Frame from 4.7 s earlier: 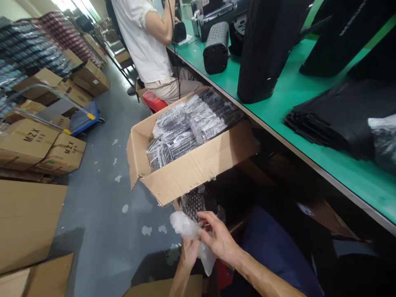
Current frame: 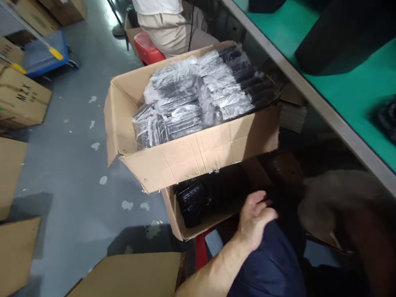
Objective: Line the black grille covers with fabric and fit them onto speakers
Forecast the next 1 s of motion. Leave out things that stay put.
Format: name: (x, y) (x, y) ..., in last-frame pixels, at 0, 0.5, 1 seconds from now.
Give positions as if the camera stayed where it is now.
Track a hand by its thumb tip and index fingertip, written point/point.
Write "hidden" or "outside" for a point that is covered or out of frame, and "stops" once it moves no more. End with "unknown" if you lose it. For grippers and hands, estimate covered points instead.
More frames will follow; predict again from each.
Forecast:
left hand: (276, 208)/(265, 195) (195, 199)/(191, 193) (195, 196)/(192, 192)

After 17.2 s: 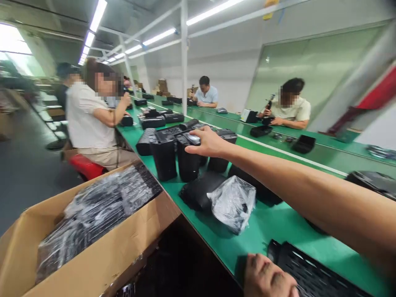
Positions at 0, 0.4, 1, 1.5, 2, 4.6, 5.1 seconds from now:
black perforated grille cover: (309, 272) (318, 288) outside stops
clear plastic bag of grille covers: (233, 203) (233, 203) (237, 196) (234, 226) (231, 241) outside outside
left hand: (290, 285)/(290, 289) (293, 296)/outside (248, 219)/(247, 221) (234, 198)/(232, 206) (244, 202)/(230, 216) outside outside
right hand: (187, 149)/(188, 134) (261, 214)/(254, 209) (253, 212)/(245, 214) (241, 200)/(239, 203) (239, 194)/(235, 195) unknown

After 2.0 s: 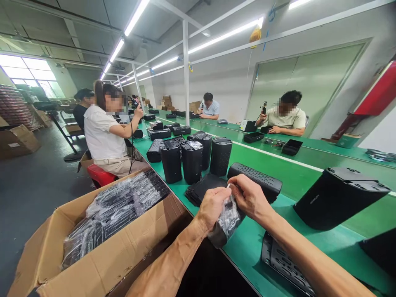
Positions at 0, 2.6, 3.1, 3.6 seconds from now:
clear plastic bag of grille covers: (226, 219) outside outside outside
left hand: (233, 188)/(224, 201) outside outside outside

